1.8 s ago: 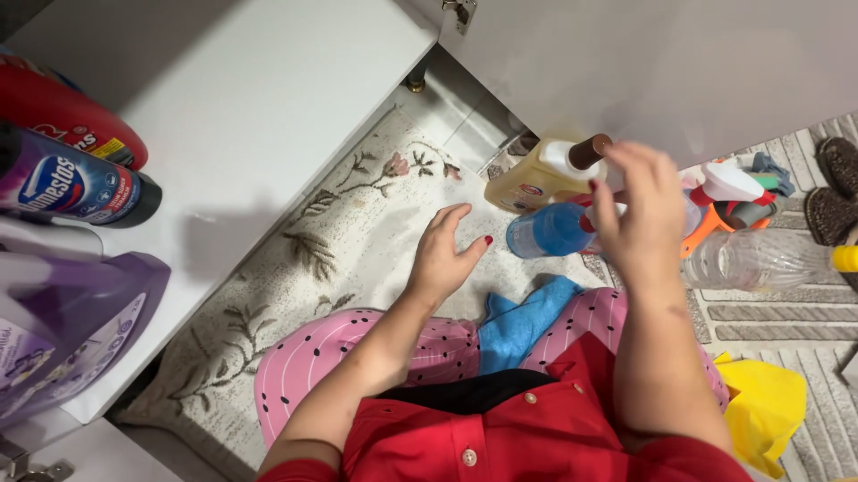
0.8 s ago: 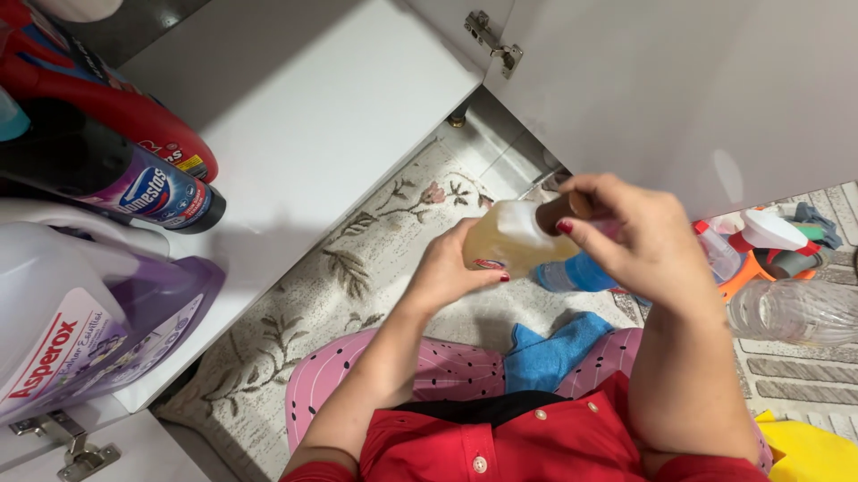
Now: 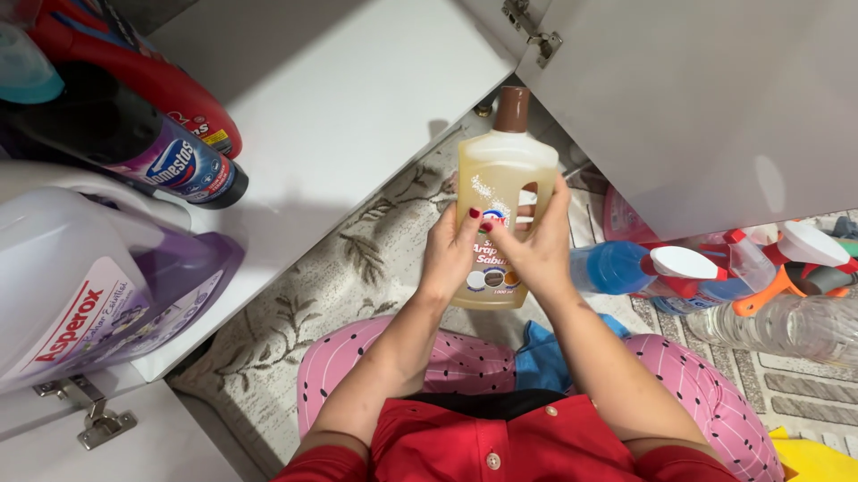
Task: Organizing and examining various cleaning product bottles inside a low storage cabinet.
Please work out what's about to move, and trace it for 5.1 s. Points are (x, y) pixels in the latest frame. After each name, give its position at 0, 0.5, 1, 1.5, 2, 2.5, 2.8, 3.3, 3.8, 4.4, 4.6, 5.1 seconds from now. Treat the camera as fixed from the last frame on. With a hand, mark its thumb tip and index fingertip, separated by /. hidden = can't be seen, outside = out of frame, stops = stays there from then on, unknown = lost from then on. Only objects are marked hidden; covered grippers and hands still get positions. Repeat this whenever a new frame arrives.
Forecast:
yellow Mintax soap bottle with brown cap: (501, 208) (481, 199) (483, 197) (483, 199) (481, 201) (479, 202) (478, 202) (478, 203) (469, 203) (473, 182) (497, 158) (453, 167)
left hand: (478, 208)/(483, 202) (457, 200)/(468, 195) (432, 197)/(466, 195) (434, 199)/(468, 199) (431, 200)/(467, 199) (431, 200)/(467, 199) (431, 200)/(467, 200) (430, 201)/(466, 202) (418, 201)/(453, 191) (417, 205)/(440, 187) (475, 246)/(444, 176) (467, 239)/(472, 194)
right hand: (486, 223)/(542, 167) (474, 276)/(523, 206) (515, 251)/(516, 219) (525, 248)/(519, 216) (527, 247)/(517, 215) (527, 249)/(515, 220) (526, 248)/(515, 222) (524, 249)/(513, 223) (504, 281)/(507, 219) (494, 275)/(501, 222) (493, 258)/(523, 206) (451, 286)/(476, 242)

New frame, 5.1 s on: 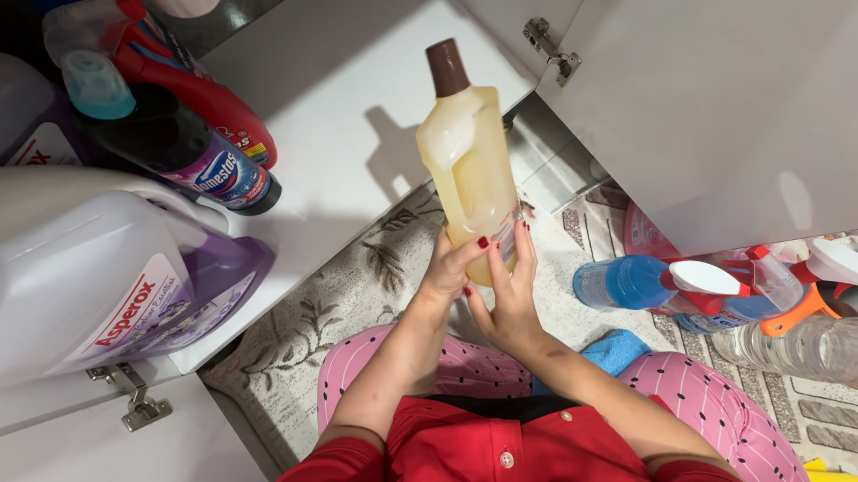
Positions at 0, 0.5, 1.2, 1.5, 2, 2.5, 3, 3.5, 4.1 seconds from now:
yellow Mintax soap bottle with brown cap: (471, 171) (465, 180) (477, 179) (529, 140) (406, 175) (380, 163) (362, 119) (312, 49) (305, 34)
left hand: (484, 240)/(489, 198) (432, 241)/(475, 203) (434, 238)/(479, 208) (502, 272)/(464, 178) (439, 222)/(442, 188) (396, 231)/(402, 195) (399, 191)/(341, 157) (397, 193)/(356, 173) (403, 192)/(369, 169)
right hand: (468, 287)/(493, 243) (498, 280)/(527, 229) (521, 277)/(510, 239) (532, 248)/(563, 210) (476, 243)/(498, 191) (447, 235)/(427, 186) (402, 183)/(414, 143) (367, 82)/(376, 37) (329, 112)/(334, 41)

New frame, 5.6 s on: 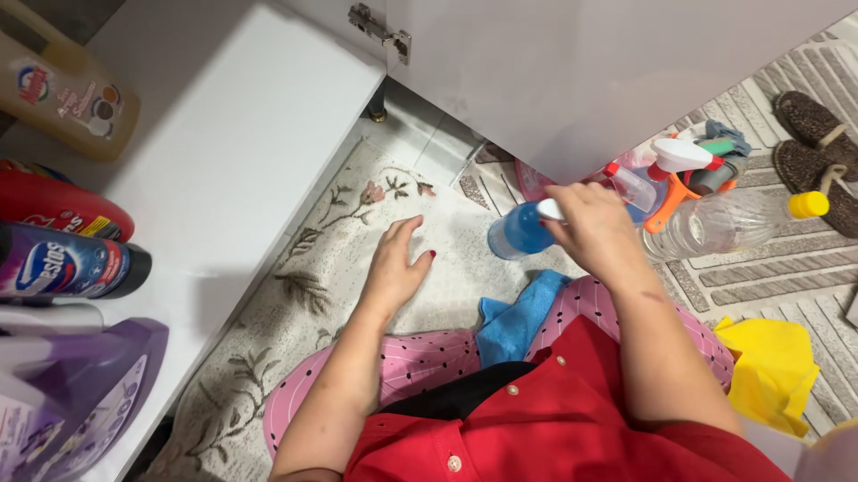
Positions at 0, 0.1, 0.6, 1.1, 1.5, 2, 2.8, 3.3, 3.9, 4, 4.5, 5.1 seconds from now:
blue Asperox spray bottle: (526, 229) (518, 229) (439, 232) (389, 230) (365, 229) (368, 223) (355, 196) (340, 198) (322, 193) (305, 190) (210, 192) (141, 169)
left hand: (429, 255)/(420, 215) (432, 260)/(421, 219) (447, 282)/(418, 205) (404, 261)/(389, 192) (349, 252)/(383, 206) (346, 242)/(375, 196) (344, 235)/(362, 192) (325, 232)/(359, 199) (342, 248)/(339, 186) (333, 248)/(324, 185) (267, 237)/(204, 189) (243, 219)/(163, 213)
right hand: (547, 221)/(550, 187) (531, 224)/(534, 190) (456, 219)/(464, 179) (467, 194)/(468, 139) (405, 295)/(400, 236) (399, 314)/(399, 240) (384, 299)/(408, 215) (380, 303)/(405, 223) (369, 295)/(380, 213) (359, 292)/(367, 208) (283, 265)/(287, 186) (231, 199)/(233, 150)

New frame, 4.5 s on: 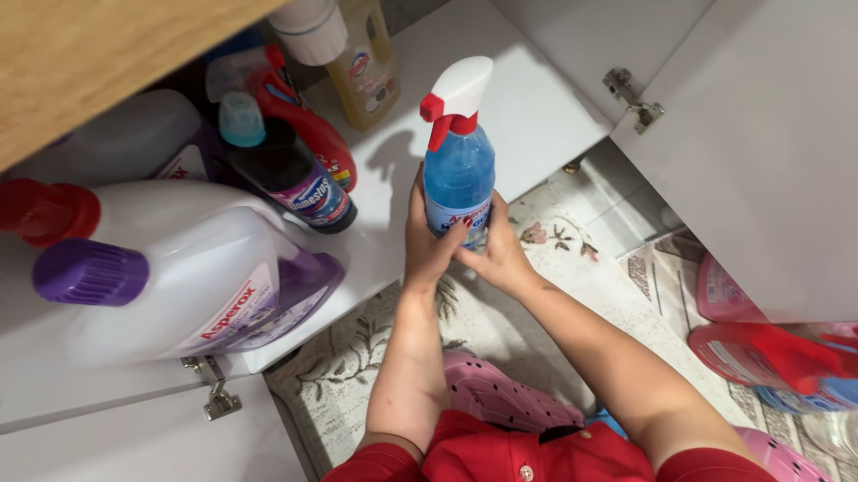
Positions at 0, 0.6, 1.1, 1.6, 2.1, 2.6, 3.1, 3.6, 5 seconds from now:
blue Asperox spray bottle: (459, 171) (416, 136) (415, 102) (409, 95) (410, 90) (407, 75) (401, 84) stops
red SIR spray bottle: (767, 359) (767, 359) (767, 359) (767, 359) (767, 359) (767, 359) (767, 359) (767, 359) (596, 299)
left hand: (467, 223)/(433, 165) (444, 201)/(393, 171) (447, 198)/(412, 169) (440, 198)/(408, 170) (441, 200)/(412, 173) (450, 201)/(421, 174) (475, 207)/(445, 172) (575, 273)/(553, 214) (568, 335)/(562, 291)
right hand: (451, 250)/(486, 188) (438, 180)/(457, 143) (420, 180)/(445, 128) (420, 177)/(425, 141) (423, 169)/(435, 112) (424, 143)/(444, 87) (499, 247)/(508, 204) (754, 360)/(794, 325) (713, 312)/(702, 281)

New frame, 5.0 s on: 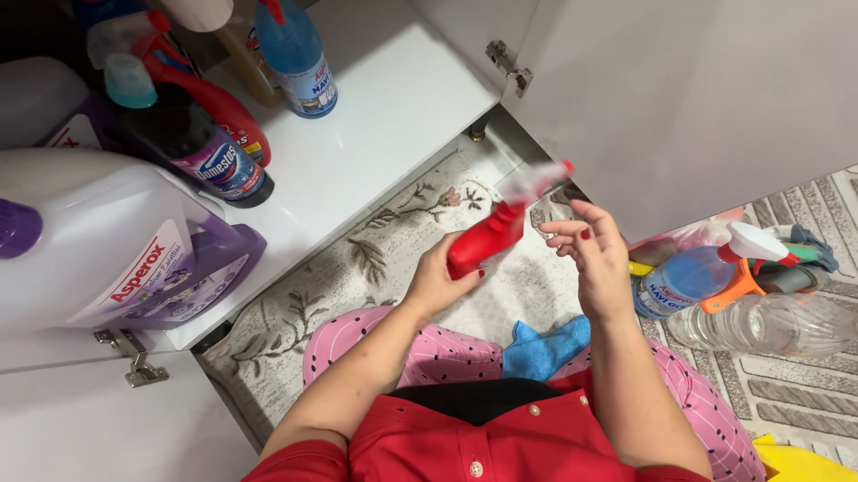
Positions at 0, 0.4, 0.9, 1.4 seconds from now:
red SIR spray bottle: (491, 233) (477, 237) (478, 236) (470, 229)
left hand: (476, 273)/(468, 235) (462, 269)/(469, 244) (463, 268)/(471, 244) (456, 260)/(464, 239)
right hand: (581, 228)/(574, 205) (511, 270)/(505, 244) (503, 271)/(494, 248) (499, 276)/(490, 252)

